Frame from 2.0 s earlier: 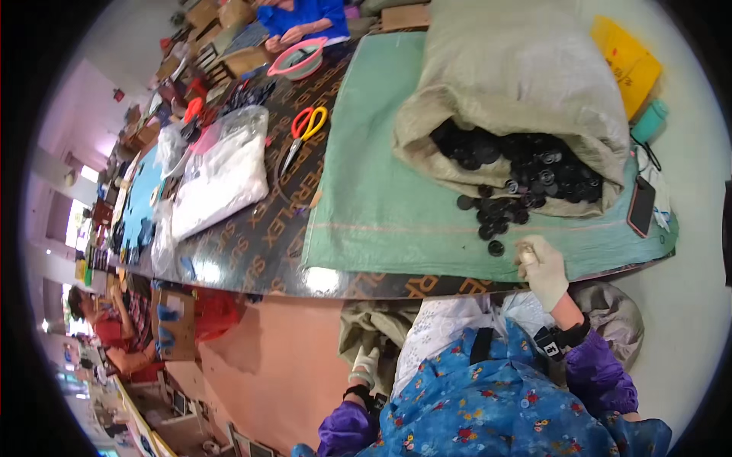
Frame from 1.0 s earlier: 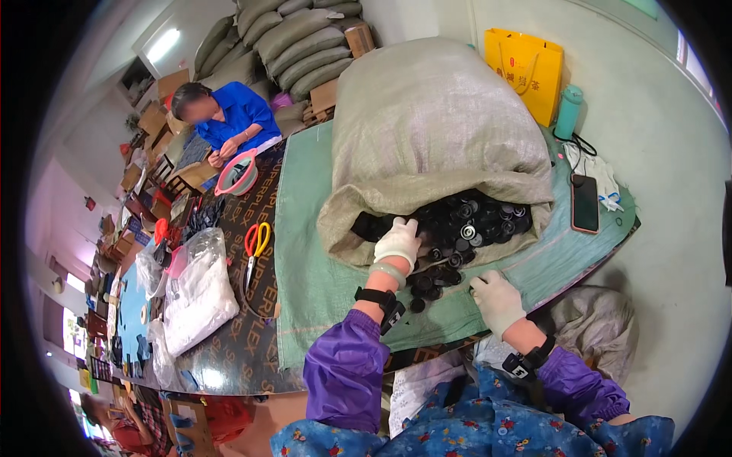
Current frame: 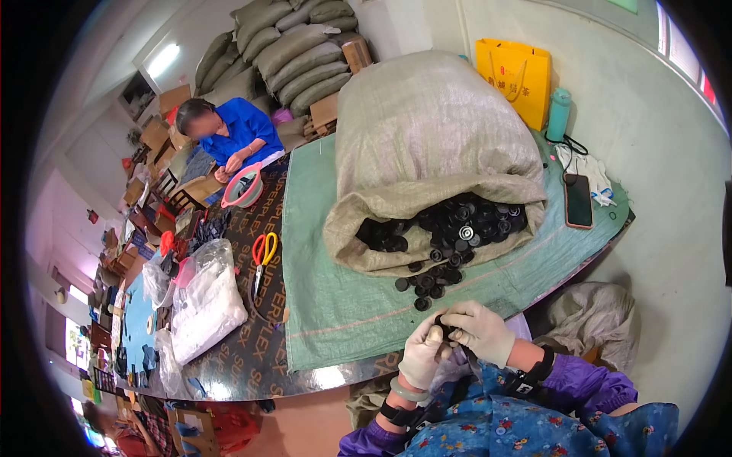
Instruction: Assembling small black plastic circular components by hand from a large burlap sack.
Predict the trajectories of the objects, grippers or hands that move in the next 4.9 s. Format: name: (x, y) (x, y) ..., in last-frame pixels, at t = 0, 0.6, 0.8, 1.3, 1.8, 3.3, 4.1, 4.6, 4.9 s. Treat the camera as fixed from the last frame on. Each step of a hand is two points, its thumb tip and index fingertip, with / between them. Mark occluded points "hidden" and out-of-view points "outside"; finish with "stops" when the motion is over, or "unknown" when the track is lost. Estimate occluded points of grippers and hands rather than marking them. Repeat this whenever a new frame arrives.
handful of black plastic discs: (441, 330) (454, 329) (448, 330) (415, 296) (398, 244) (443, 338) (373, 272) (394, 250) (393, 260)
left hand: (442, 329)/(449, 313) (467, 339)/(446, 310) (469, 334)/(443, 307) (420, 294)/(423, 289) (405, 254)/(397, 244) (461, 346)/(442, 318) (389, 269)/(386, 265) (398, 257)/(390, 246) (397, 264)/(392, 254)
right hand: (449, 336)/(444, 317) (460, 319)/(459, 320) (456, 321)/(456, 318) (458, 296)/(459, 285) (471, 294)/(476, 287) (451, 335)/(451, 327) (428, 318)/(424, 311) (467, 304)/(468, 294) (459, 310)/(456, 294)

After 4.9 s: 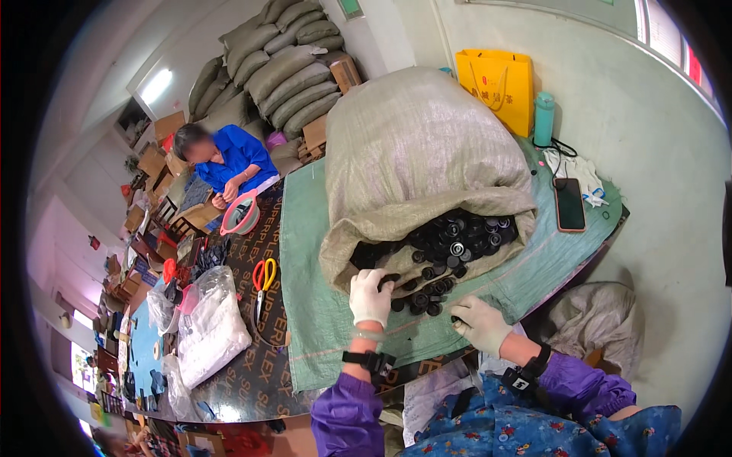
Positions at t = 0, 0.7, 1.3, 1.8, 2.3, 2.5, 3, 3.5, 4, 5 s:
handful of black plastic discs: (388, 281) (430, 356) (418, 369) (408, 375) (371, 408) (369, 443) hidden hidden hidden hidden
left hand: (392, 284)/(386, 275) (446, 357)/(426, 334) (433, 373)/(419, 351) (418, 379)/(407, 357) (370, 406)/(369, 387) (357, 437)/(360, 429) (377, 423)/(379, 422) (414, 319)/(417, 312) (447, 253)/(442, 227) (422, 235)/(408, 220)
right hand: (456, 326)/(451, 310) (440, 348)/(439, 341) (426, 362)/(424, 356) (416, 373)/(419, 361) (416, 363)/(416, 365) (449, 338)/(444, 341) (461, 311)/(456, 302) (451, 310)/(449, 308) (471, 316)/(470, 304) (473, 316)/(472, 306)

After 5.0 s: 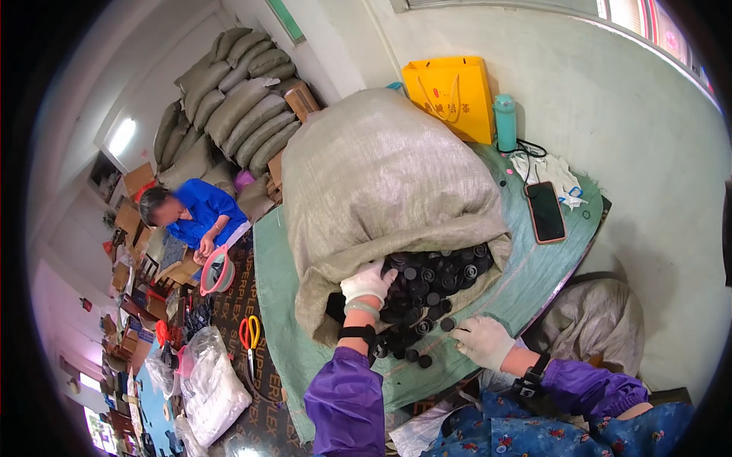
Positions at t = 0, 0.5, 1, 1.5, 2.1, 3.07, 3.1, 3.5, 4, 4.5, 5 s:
handful of black plastic discs: hidden (383, 298) (371, 318) (422, 372) (431, 391) (430, 391) (428, 392) (437, 391) (435, 392) (442, 394) (427, 391)
left hand: (396, 274)/(379, 259) (390, 303)/(376, 282) (381, 326)/(374, 309) (422, 379)/(421, 367) (449, 396)/(416, 373) (444, 399)/(426, 374) (438, 400)/(425, 374) (453, 395)/(426, 374) (450, 396)/(425, 374) (455, 398)/(431, 376) (421, 402)/(427, 376)
right hand: (460, 348)/(457, 338) (460, 346)/(456, 335) (462, 343)/(458, 331) (435, 372)/(427, 358) (435, 380)/(434, 378) (440, 388)/(432, 376) (440, 389)/(430, 375) (444, 388)/(438, 379) (439, 386)/(435, 382) (441, 381)/(435, 375) (430, 396)/(428, 381)

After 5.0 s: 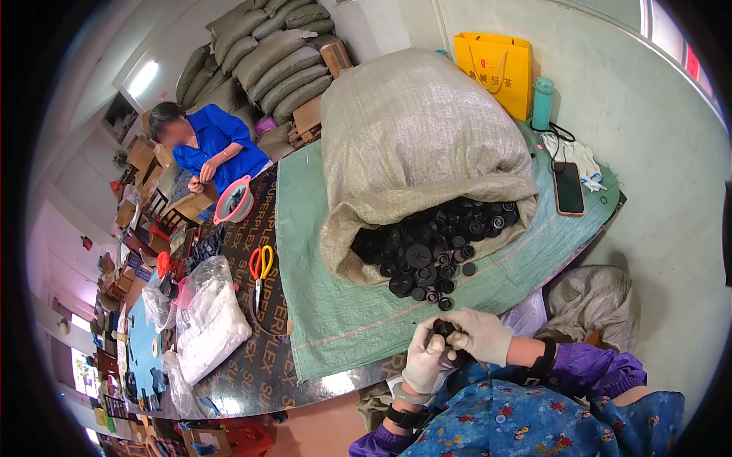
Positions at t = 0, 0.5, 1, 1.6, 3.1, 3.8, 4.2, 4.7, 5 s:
handful of black plastic discs: (444, 331) (422, 330) (386, 299) (428, 332) (384, 298) (409, 303) (431, 334) (427, 336) (425, 337)
left hand: (439, 341)/(443, 319) (430, 331)/(422, 319) (387, 299)/(382, 290) (432, 339)/(433, 326) (394, 292)/(395, 281) (414, 304)/(413, 303) (444, 333)/(427, 312) (431, 340)/(432, 320) (431, 342)/(422, 320)
right hand: (449, 335)/(446, 322) (443, 322)/(443, 312) (458, 309)/(459, 300) (439, 340)/(433, 329) (430, 327)/(428, 322) (448, 318)/(445, 302) (441, 329)/(435, 318) (437, 335)/(431, 323) (434, 334)/(436, 326)

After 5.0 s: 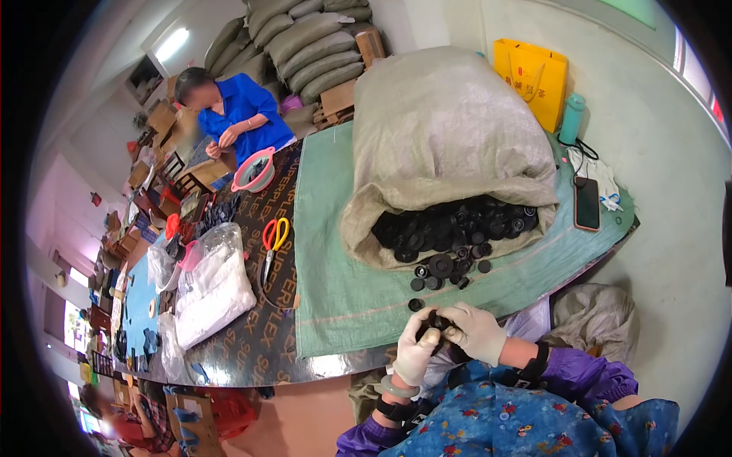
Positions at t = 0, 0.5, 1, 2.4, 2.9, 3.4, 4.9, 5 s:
handful of black plastic discs: (435, 326) (405, 358) hidden hidden hidden hidden hidden hidden
handful of black plastic discs: hidden hidden hidden (447, 310) (455, 322) (453, 327) (456, 238) (457, 238)
left hand: (441, 330)/(434, 309) (416, 367)/(409, 342) (387, 409)/(385, 407) (437, 310)/(435, 312) (453, 326)/(456, 307) (466, 330)/(456, 304) (459, 238)/(456, 229) (458, 237)/(456, 228)
right hand: (445, 323)/(447, 316) (449, 324)/(446, 332) (480, 294)/(476, 295) (462, 316)/(459, 302) (458, 327)/(453, 311) (464, 327)/(458, 308) (477, 290)/(477, 281) (474, 294)/(475, 285)

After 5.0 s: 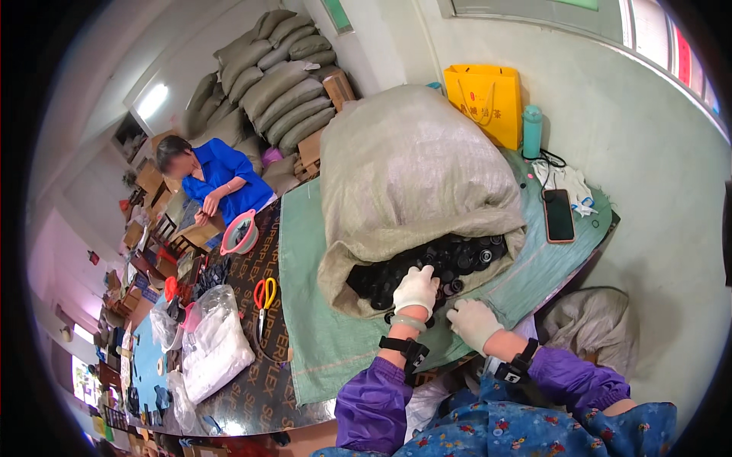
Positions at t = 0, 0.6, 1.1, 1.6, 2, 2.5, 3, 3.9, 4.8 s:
handful of black plastic discs: (430, 278) (433, 343) (431, 349) (431, 358) (413, 352) (415, 282) (393, 322) (423, 369) (415, 386)
left hand: (431, 277)/(428, 268) (431, 346)/(432, 340) (432, 355)/(433, 339) (440, 362)/(430, 342) (411, 354)/(413, 338) (418, 290)/(413, 280) (402, 316)/(400, 318) (424, 369)/(427, 352) (403, 383)/(416, 366)
right hand: (456, 327)/(455, 318) (437, 349)/(434, 334) (436, 351)/(437, 341) (442, 350)/(441, 347) (436, 343)/(440, 342) (441, 333)/(441, 326) (439, 338)/(434, 323) (430, 375)/(426, 359) (416, 384)/(416, 366)

